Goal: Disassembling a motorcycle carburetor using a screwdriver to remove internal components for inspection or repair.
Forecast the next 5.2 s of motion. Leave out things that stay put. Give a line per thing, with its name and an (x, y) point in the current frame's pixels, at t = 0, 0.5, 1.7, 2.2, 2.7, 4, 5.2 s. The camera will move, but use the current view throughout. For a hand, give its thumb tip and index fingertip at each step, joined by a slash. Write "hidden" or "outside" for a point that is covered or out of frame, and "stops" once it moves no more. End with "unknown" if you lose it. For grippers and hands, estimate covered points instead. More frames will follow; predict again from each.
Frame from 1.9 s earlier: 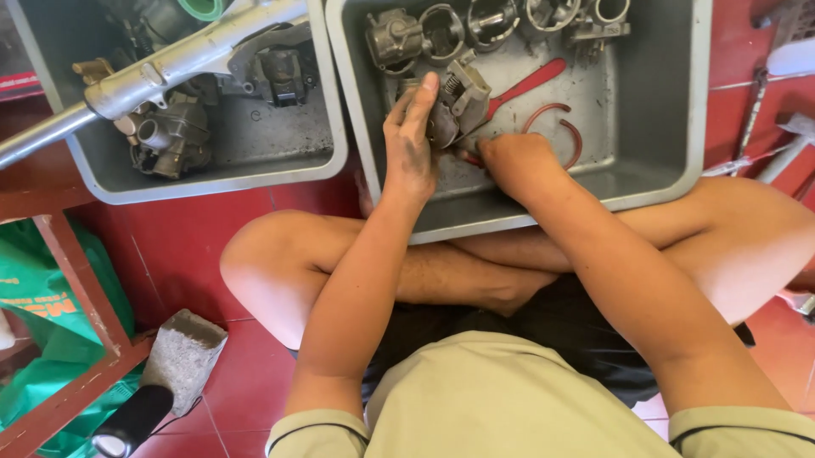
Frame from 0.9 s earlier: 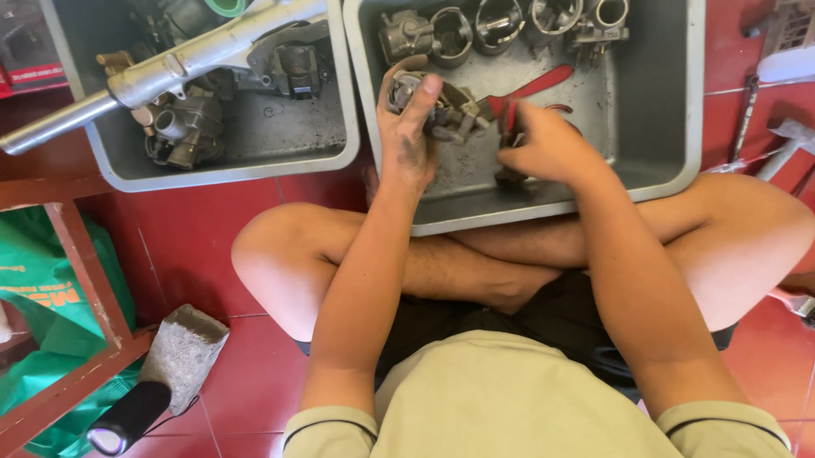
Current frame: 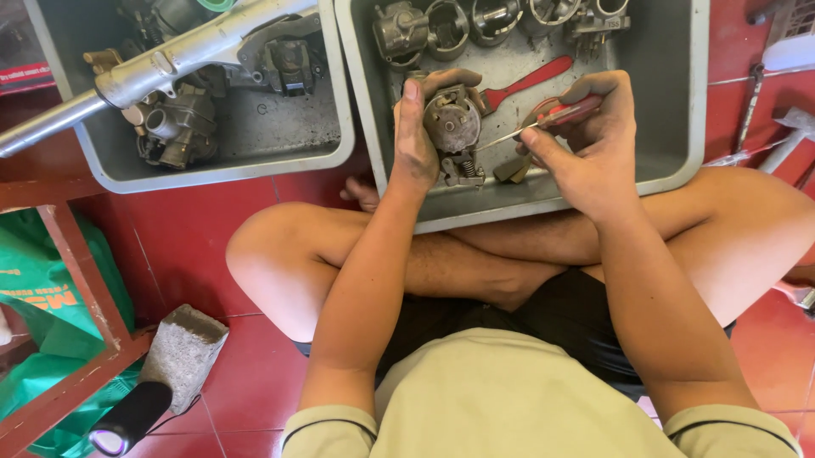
gray metal carburetor with round throttle pulley: (453, 130) (474, 144) (473, 146) (459, 141) stops
red-handled screwdriver: (541, 123) (521, 166) (519, 173) (511, 178) stops
left hand: (410, 83)/(480, 84) (441, 82)/(502, 105) (436, 87)/(492, 101) (406, 91)/(474, 94) (411, 92)/(470, 87) (401, 91)/(462, 97) (419, 89)/(460, 98)
right hand: (526, 130)/(574, 101) (521, 153)/(537, 162) (500, 184)/(484, 108) (487, 187)/(486, 93) (485, 179)/(487, 106) (480, 182)/(483, 109) (479, 180)/(485, 96)

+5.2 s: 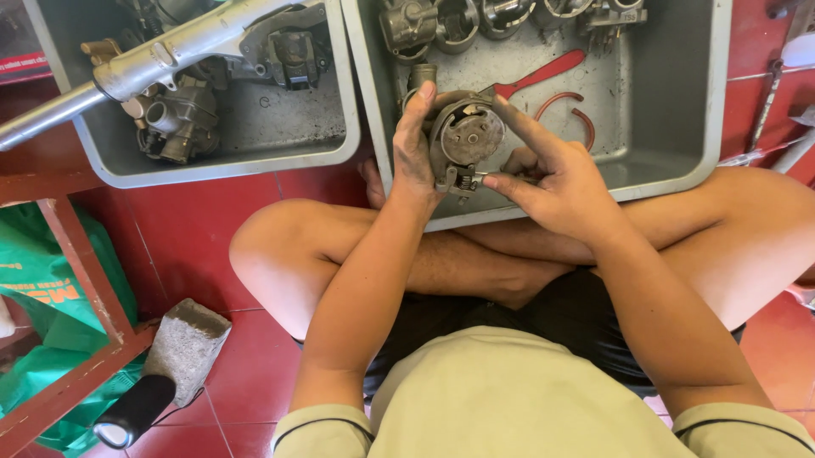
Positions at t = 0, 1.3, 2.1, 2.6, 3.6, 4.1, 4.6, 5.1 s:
gray metal carburetor with round throttle pulley: (466, 140) (462, 141) (465, 142) (464, 139) (481, 149) (483, 148) (465, 138) (466, 138)
left hand: (428, 87)/(469, 97) (420, 86)/(466, 98) (425, 85)/(471, 99) (417, 83)/(467, 97) (454, 74)/(490, 107) (453, 74)/(481, 111) (420, 77)/(471, 100) (422, 79)/(455, 96)
right hand: (489, 181)/(496, 96) (481, 186)/(499, 102) (485, 183)/(499, 123) (487, 180)/(511, 98) (508, 192)/(504, 93) (501, 192)/(499, 91) (485, 185)/(496, 91) (484, 182)/(500, 117)

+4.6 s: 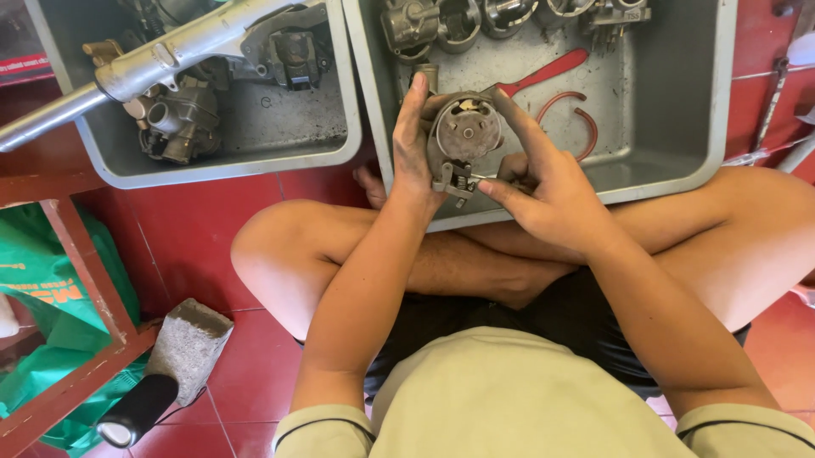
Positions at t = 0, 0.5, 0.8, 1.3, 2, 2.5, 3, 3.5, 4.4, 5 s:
left hand: (421, 76)/(472, 99) (422, 77)/(456, 94) (422, 76)/(460, 94) (427, 78)/(460, 95) (430, 77)/(475, 98) (438, 80)/(479, 101) (438, 81)/(483, 102) (439, 80)/(482, 100) (431, 81)/(472, 99) (437, 82)/(472, 98)
right hand: (486, 185)/(498, 90) (485, 181)/(502, 116) (483, 180)/(501, 113) (485, 182)/(499, 106) (486, 184)/(505, 117) (489, 183)/(501, 97) (488, 184)/(505, 114) (490, 184)/(508, 117) stops

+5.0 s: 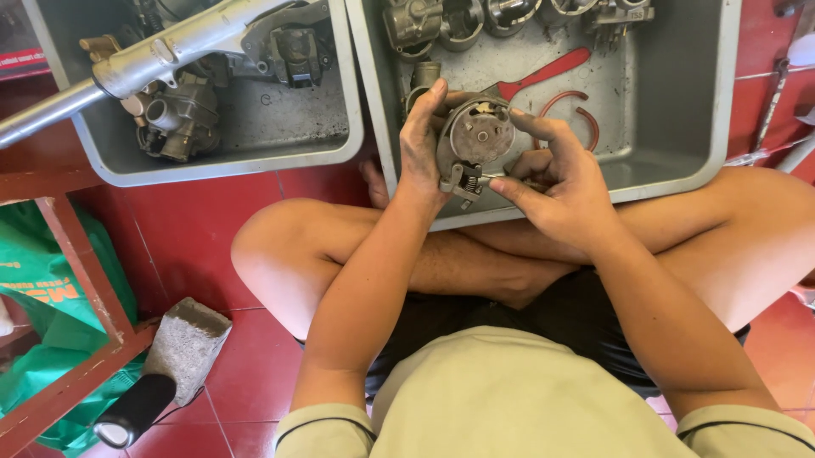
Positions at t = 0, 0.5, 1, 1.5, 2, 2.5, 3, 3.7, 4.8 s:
left hand: (442, 82)/(476, 99) (459, 83)/(487, 101) (468, 86)/(485, 102) (469, 86)/(484, 103) (472, 87)/(483, 110) (465, 82)/(485, 101) (452, 79)/(489, 94) (473, 84)/(493, 109) (467, 80)/(492, 121)
right hand: (495, 185)/(513, 120) (494, 186)/(517, 124) (495, 186)/(521, 126) (492, 183)/(515, 106) (493, 185)/(521, 111) (493, 182)/(518, 105) (494, 184)/(517, 99) (501, 188)/(514, 102) (495, 190)/(517, 115)

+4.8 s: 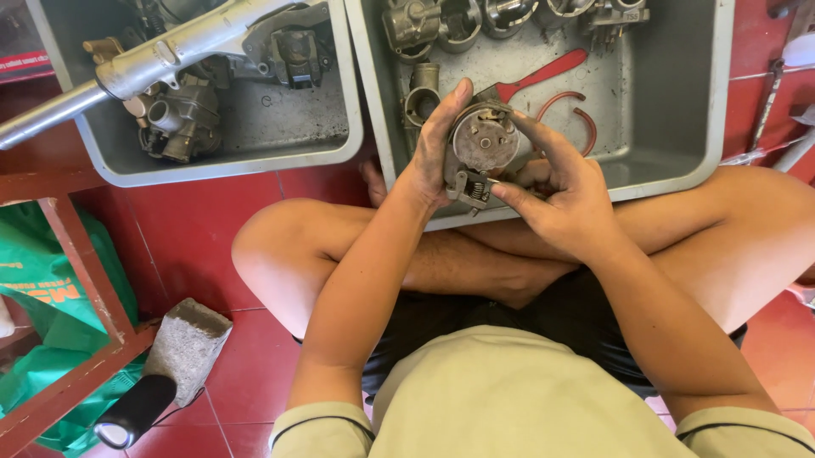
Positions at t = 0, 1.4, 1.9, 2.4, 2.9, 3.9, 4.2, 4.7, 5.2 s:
left hand: (466, 81)/(492, 120) (453, 87)/(486, 108) (455, 93)/(471, 121) (454, 94)/(473, 119) (456, 92)/(476, 118) (451, 97)/(485, 109) (450, 92)/(488, 108) (453, 92)/(487, 108) (461, 95)/(493, 116)

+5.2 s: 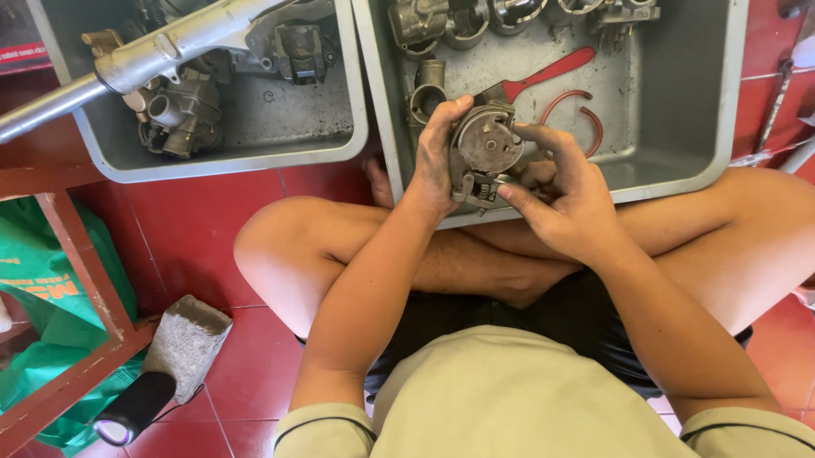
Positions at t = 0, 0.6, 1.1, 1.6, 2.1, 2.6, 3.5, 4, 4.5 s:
left hand: (467, 94)/(499, 116) (462, 95)/(494, 113) (459, 98)/(485, 108) (458, 97)/(489, 109) (456, 94)/(489, 105) (463, 96)/(491, 110) (483, 104)/(508, 114) (490, 104)/(512, 109) (491, 105)/(511, 114)
right hand: (506, 188)/(520, 131) (509, 184)/(517, 123) (511, 185)/(519, 112) (508, 187)/(545, 102) (503, 179)/(525, 137) (507, 182)/(528, 142) (512, 177)/(529, 130) (510, 185)/(548, 114) (510, 185)/(535, 121)

